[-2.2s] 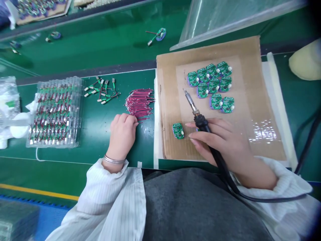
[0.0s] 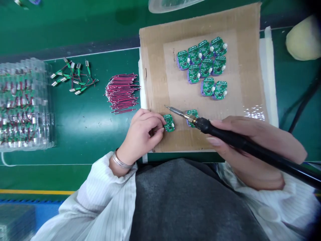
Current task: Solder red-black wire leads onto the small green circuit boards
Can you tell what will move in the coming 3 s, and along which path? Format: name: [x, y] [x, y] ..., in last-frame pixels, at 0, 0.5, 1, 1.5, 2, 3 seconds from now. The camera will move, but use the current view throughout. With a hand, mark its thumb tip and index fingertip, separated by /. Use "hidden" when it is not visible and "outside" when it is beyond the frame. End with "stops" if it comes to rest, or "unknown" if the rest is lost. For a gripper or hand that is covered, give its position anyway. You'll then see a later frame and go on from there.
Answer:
black soldering iron: [240, 142] [235, 147] [234, 149] [232, 152] [230, 152] [230, 156]
right hand: [204, 134]/[205, 125] [203, 141]/[205, 138] unknown

